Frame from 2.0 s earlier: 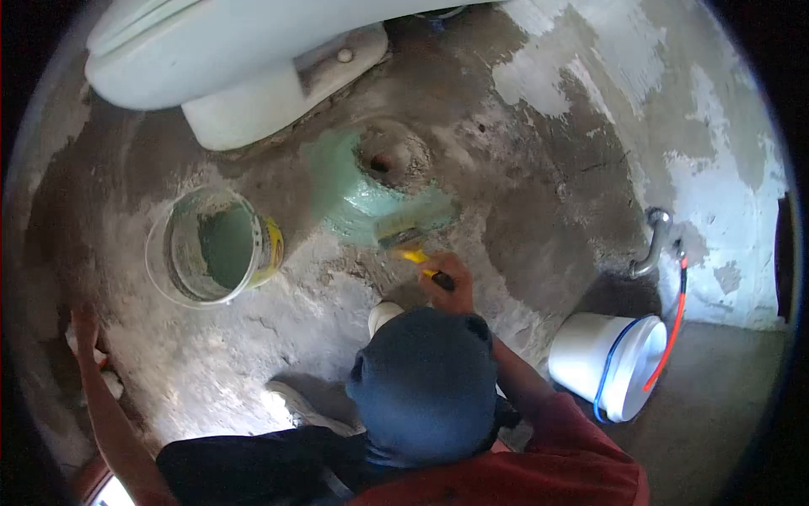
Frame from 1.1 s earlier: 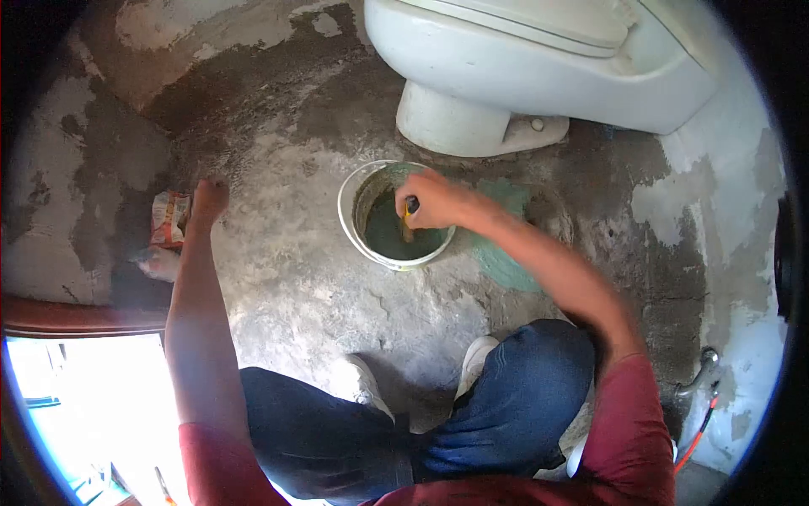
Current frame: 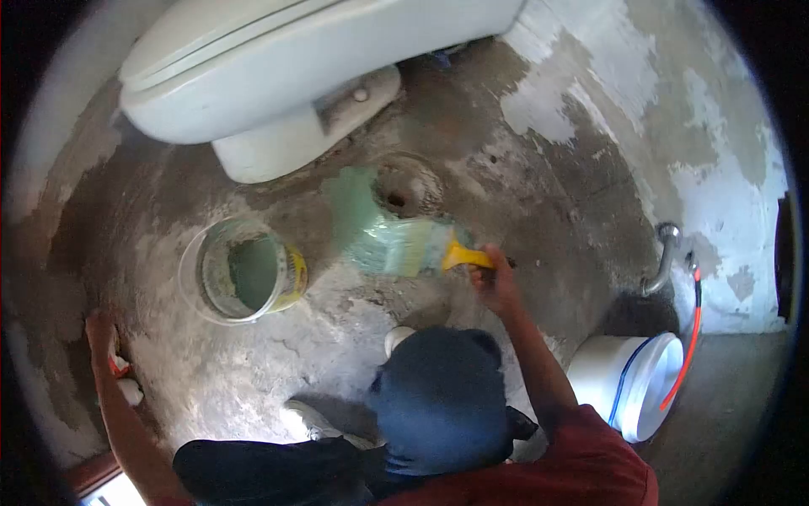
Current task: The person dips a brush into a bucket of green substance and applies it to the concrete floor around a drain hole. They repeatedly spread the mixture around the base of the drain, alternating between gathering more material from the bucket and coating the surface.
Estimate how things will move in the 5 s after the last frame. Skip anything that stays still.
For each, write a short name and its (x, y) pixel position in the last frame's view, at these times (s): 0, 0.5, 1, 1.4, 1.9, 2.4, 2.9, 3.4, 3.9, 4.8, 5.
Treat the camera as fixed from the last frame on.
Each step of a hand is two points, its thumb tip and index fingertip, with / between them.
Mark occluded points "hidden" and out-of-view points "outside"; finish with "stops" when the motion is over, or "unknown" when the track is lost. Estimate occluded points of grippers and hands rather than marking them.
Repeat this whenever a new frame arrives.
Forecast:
yellow-handled paintbrush: (453, 253) (498, 174) (483, 190) (489, 201) (483, 220) (464, 248) (402, 204) (236, 282) (287, 230) (474, 226) (490, 214)
left hand: (105, 312)/(105, 313) (166, 344)/(165, 346) (167, 338)/(166, 340) (170, 338)/(169, 341) (168, 338)/(168, 342) (169, 339)/(169, 341) (115, 305)/(109, 293) (114, 317)/(114, 319) (125, 322)/(121, 323) (111, 334)/(106, 329) (114, 331)/(112, 328)
right hand: (490, 245)/(479, 255) (526, 171)/(522, 178) (509, 177)/(508, 183) (513, 196)/(512, 204) (510, 209)/(508, 218) (491, 246)/(486, 254) (462, 180)/(462, 189) (236, 286)/(235, 275) (318, 198)/(317, 210) (508, 224)/(502, 232) (521, 215)/(514, 222)

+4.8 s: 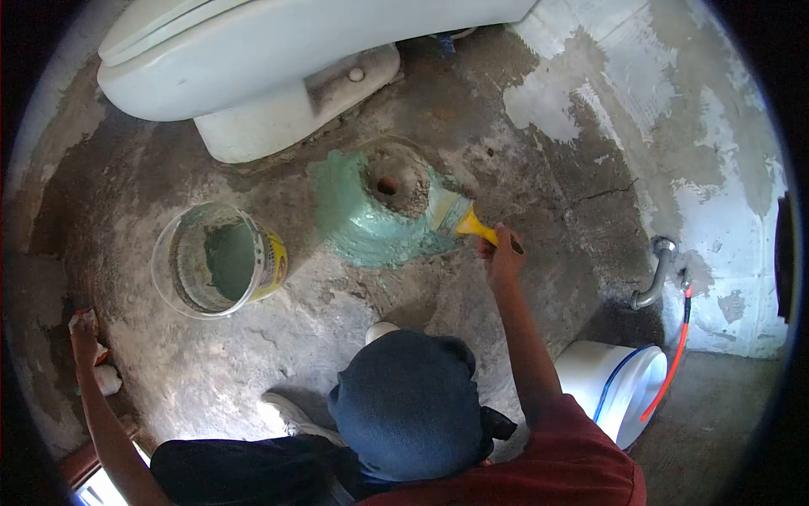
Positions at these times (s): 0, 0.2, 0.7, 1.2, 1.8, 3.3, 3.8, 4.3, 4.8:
yellow-handled paintbrush: (468, 223) (485, 212) (476, 226) (463, 234) (444, 255) (472, 203) (463, 221) (471, 220) (461, 207)
right hand: (504, 224)/(497, 232) (518, 217)/(510, 223) (509, 240)/(499, 245) (494, 249)/(485, 252) (480, 258)/(473, 261) (502, 204)/(497, 208) (482, 231)/(484, 227) (490, 226)/(492, 221) (481, 209)/(480, 208)

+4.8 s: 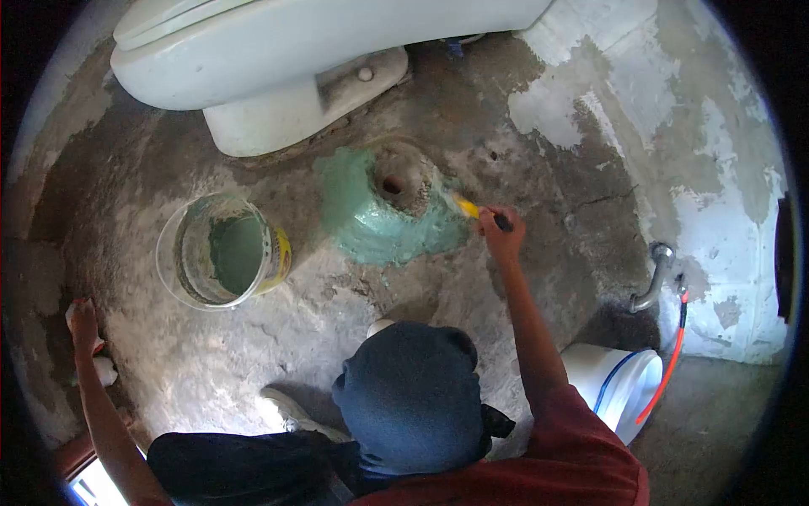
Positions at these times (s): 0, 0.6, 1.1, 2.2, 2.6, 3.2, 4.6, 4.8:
yellow-handled paintbrush: (466, 207) (484, 183) (487, 208) (482, 160) (477, 226) (473, 224) (204, 264) (221, 260)
right hand: (486, 210)/(484, 209) (509, 181)/(507, 189) (512, 199)/(509, 207) (490, 154)/(496, 153) (489, 237)/(493, 232) (492, 229)/(494, 223) (219, 263)/(213, 254) (225, 270)/(223, 261)

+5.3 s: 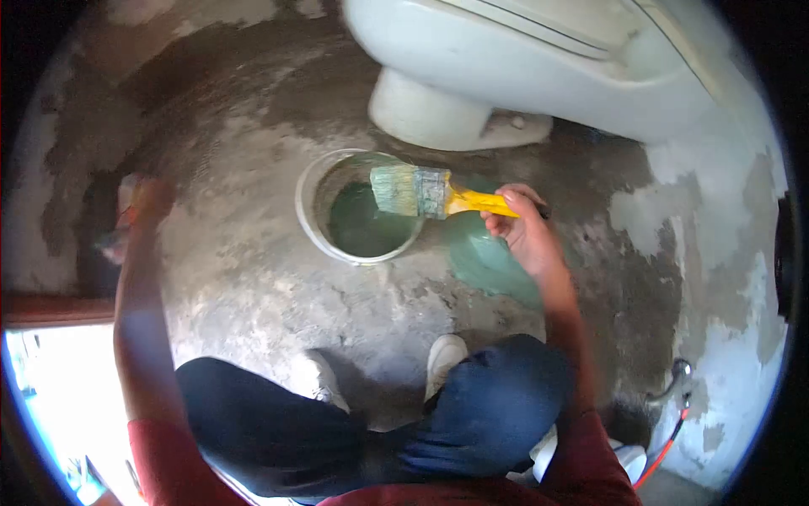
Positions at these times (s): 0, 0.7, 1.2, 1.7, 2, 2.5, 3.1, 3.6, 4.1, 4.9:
yellow-handled paintbrush: (453, 199) (549, 286) (544, 290) (538, 291) (557, 297) (539, 289) (522, 298) (560, 299) (579, 277) (583, 277)
right hand: (509, 196)/(495, 193) (564, 307)/(567, 301) (560, 309)/(563, 302) (551, 310)/(554, 304) (567, 315)/(572, 309) (548, 310)/(553, 305) (528, 322)/(533, 314) (566, 318)/(571, 310) (591, 292)/(594, 287) (604, 298)/(597, 296)

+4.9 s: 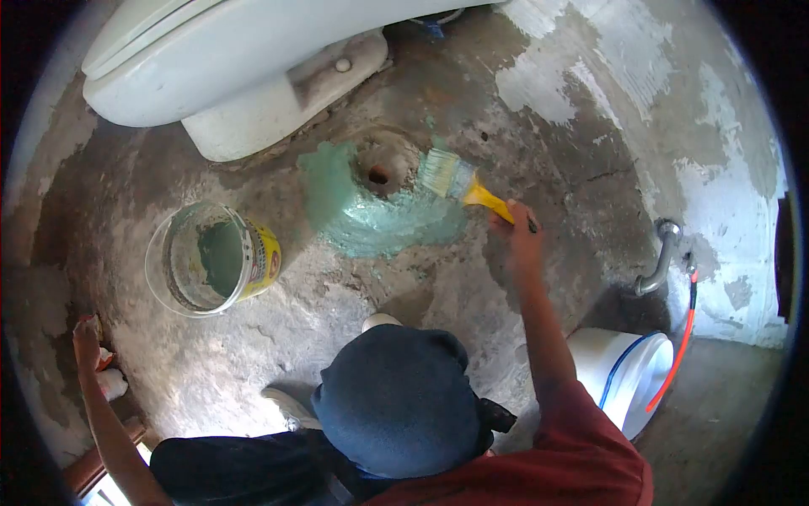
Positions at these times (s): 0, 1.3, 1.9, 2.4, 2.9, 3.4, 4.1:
yellow-handled paintbrush: (475, 191) (477, 167) (477, 151) (480, 169) (474, 202) (479, 184) (465, 186)
right hand: (514, 203)/(507, 203) (510, 171)/(505, 175) (505, 152)/(502, 154) (501, 147)/(504, 155) (498, 197)/(495, 204) (501, 188)/(499, 191) (488, 190)/(484, 191)

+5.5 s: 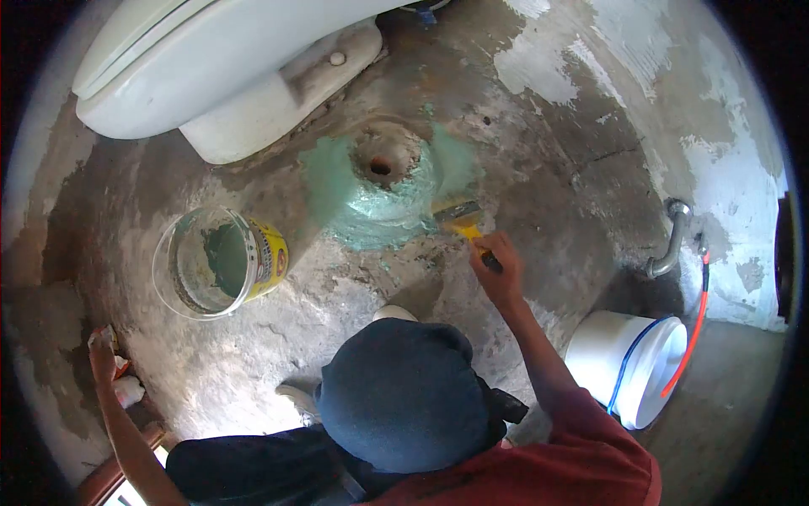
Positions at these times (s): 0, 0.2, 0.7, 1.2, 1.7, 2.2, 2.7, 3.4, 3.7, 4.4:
yellow-handled paintbrush: (466, 229) (422, 256) (395, 254) (390, 240) (448, 226) (313, 198) (323, 204) (309, 194) (303, 191) (322, 206)
left hand: (101, 340)/(101, 330) (103, 337)/(103, 327) (104, 336)/(102, 329) (105, 332)/(104, 329) (110, 336)/(102, 327) (108, 334)/(105, 330) (111, 323)/(114, 319) (111, 350)/(103, 341) (105, 334)/(100, 327) (110, 334)/(101, 331)
right hand: (472, 256)/(476, 243) (446, 286)/(445, 271) (418, 290)/(414, 279) (409, 278)/(406, 266) (459, 257)/(457, 247) (327, 199)/(324, 194) (333, 203)/(331, 192) (305, 182)/(303, 163) (307, 194)/(302, 183) (333, 214)/(319, 205)

